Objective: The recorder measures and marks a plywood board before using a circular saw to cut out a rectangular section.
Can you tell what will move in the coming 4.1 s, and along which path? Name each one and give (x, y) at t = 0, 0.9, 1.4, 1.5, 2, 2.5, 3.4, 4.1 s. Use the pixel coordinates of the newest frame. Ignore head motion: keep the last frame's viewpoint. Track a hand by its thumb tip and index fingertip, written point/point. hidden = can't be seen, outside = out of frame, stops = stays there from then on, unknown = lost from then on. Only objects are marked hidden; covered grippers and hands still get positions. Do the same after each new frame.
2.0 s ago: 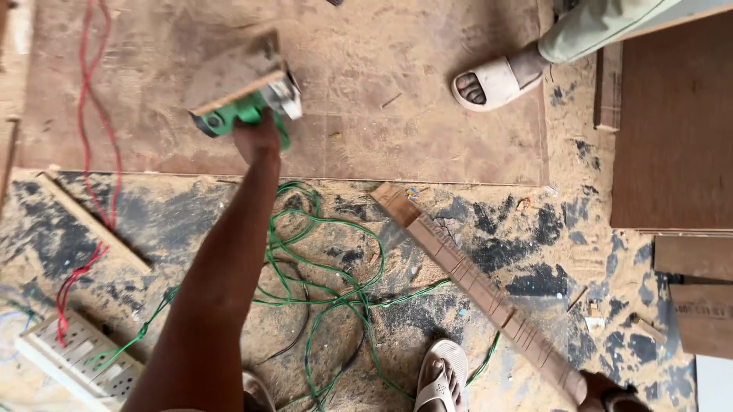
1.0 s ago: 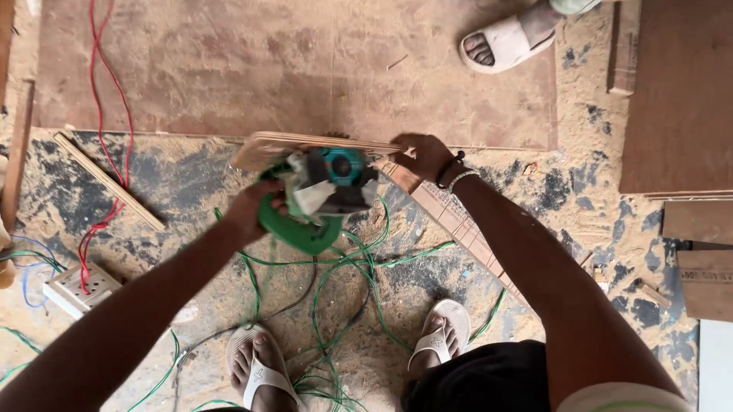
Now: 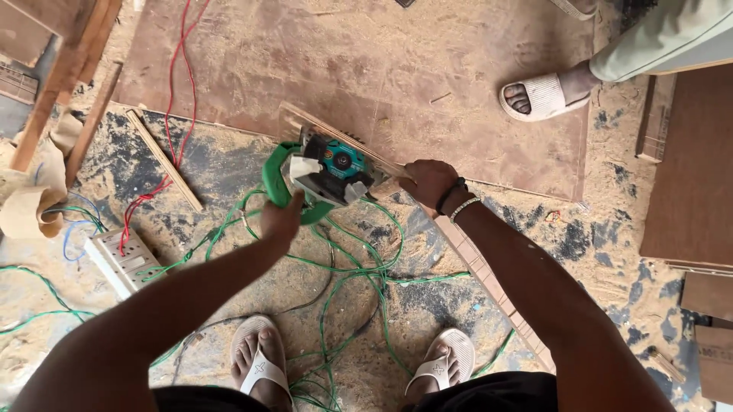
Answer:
green circular saw with plywood base: (326, 169) (344, 265) hidden hidden hidden hidden hidden hidden
left hand: (300, 193)/(286, 203) (289, 272)/(300, 250) unknown

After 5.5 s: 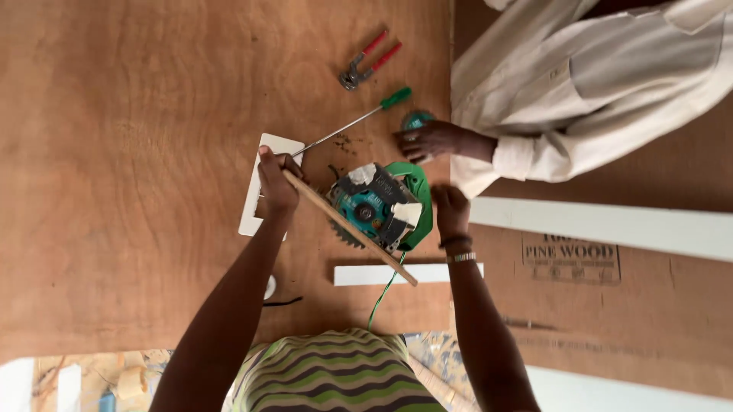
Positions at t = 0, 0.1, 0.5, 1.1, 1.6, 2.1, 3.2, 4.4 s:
green circular saw with plywood base: (372, 212) (373, 208) (366, 207) (370, 202) (366, 198) (382, 209) (384, 207) (383, 242)
long green-handled screwdriver: (357, 120) (357, 120) (357, 120) (357, 120) (366, 136) (451, 130) (388, 167) (359, 127)
left hand: (255, 149)/(292, 178) (259, 150)/(294, 179) (244, 149)/(280, 174) (257, 142)/(291, 170) (259, 141)/(292, 168) (284, 143)/(306, 172) (288, 142)/(311, 170) (375, 179)/(372, 166)
right hand: (436, 188)/(434, 188) (430, 143)/(429, 146) (397, 147)/(419, 102) (371, 110)/(372, 106) (394, 139)/(391, 127) (506, 167)/(496, 142) (419, 197)/(475, 179) (390, 190)/(398, 163)

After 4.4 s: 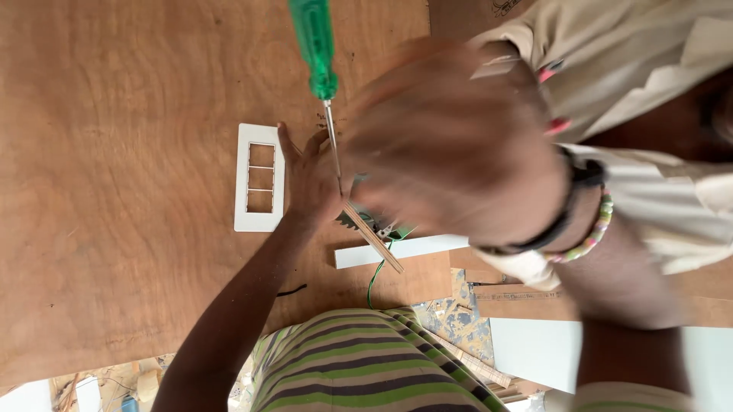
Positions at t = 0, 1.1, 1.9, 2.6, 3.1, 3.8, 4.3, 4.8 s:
green circular saw with plywood base: (372, 223) (381, 183) (365, 181) (375, 203) (375, 213) (370, 215) stops
long green-handled screwdriver: (328, 105) (312, 55) (307, 48) (352, 61) (356, 59) (359, 70) (364, 67) (381, 69)
red-handled pincers: (552, 101) (443, 223) (390, 181) (398, 147) (408, 149) (390, 183) (386, 193) (401, 193)
left hand: (356, 158)/(352, 142) (345, 130)/(346, 134) (346, 128)/(348, 128) (357, 136)/(352, 142) (360, 143)/(358, 145) (362, 143)/(361, 140) (365, 146)/(365, 141) (374, 147)/(361, 146)
right hand: (356, 196)/(361, 166) (451, 240)/(451, 234) (408, 179)/(408, 191) (429, 124)/(410, 145) (438, 143)/(414, 118) (389, 196)/(410, 144) (379, 224)/(380, 151) (391, 203)/(403, 154)

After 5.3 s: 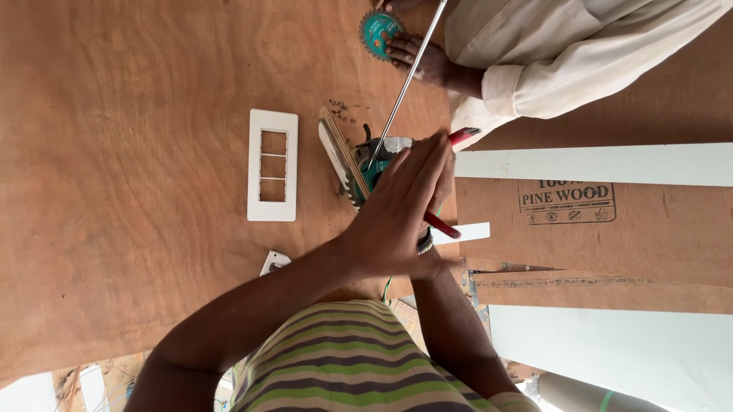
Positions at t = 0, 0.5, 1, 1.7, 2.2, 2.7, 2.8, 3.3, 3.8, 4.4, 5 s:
green circular saw with plywood base: (369, 166) (369, 166) (369, 166) (369, 166) (369, 166) (369, 166) (369, 166) (369, 166) (369, 166) (402, 173) (392, 173)
red-handled pincers: (441, 183) (443, 187) (442, 181) (440, 166) (461, 149) (441, 140) (438, 138) (422, 130) (432, 148) (201, 187) (199, 235)
left hand: (470, 263)/(443, 143) (441, 215)/(467, 139) (439, 223)/(467, 132) (436, 185)/(452, 149) (430, 177)/(443, 143) (427, 198)/(453, 174) (429, 192)/(456, 170) (438, 197)/(453, 154) (417, 111)/(407, 112) (220, 120)/(224, 157) (258, 174)/(246, 164)
right hand: (412, 196)/(413, 156) (440, 218)/(409, 180) (405, 225)/(482, 119) (381, 197)/(471, 137) (495, 178)/(467, 109) (469, 259)/(407, 214) (450, 247)/(407, 201) (449, 163)/(440, 97) (485, 164)/(481, 138) (396, 160)/(394, 146) (383, 154)/(397, 146)

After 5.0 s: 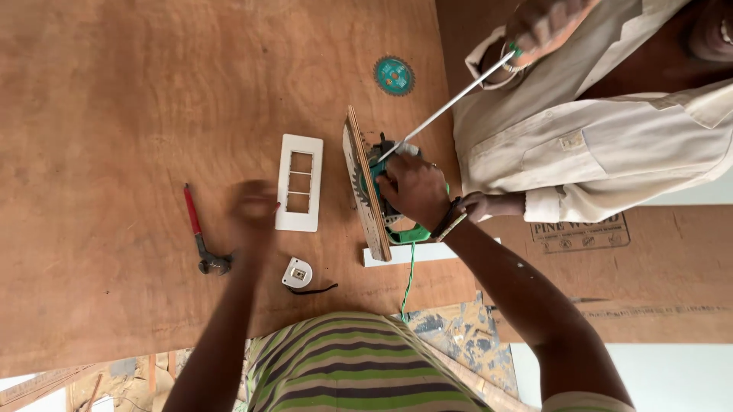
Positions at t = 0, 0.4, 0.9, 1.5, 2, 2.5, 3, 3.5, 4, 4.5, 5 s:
left hand: (270, 192)/(260, 183) (361, 183)/(361, 195) (360, 186)/(361, 197) (359, 186)/(360, 197) (357, 187)/(359, 197) stops

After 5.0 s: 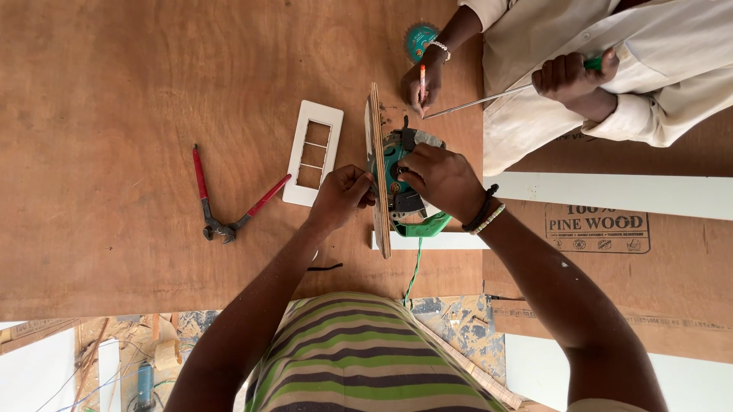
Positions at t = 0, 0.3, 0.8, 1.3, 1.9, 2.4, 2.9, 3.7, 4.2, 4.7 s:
right hand: (402, 181)/(407, 169) (397, 176)/(411, 170) (402, 162)/(417, 166) (398, 176)/(413, 168) (394, 180)/(404, 170) (441, 145)/(438, 152) (446, 147)/(442, 151) (397, 190)/(407, 166) (385, 185)/(411, 165) (394, 185)/(411, 167)

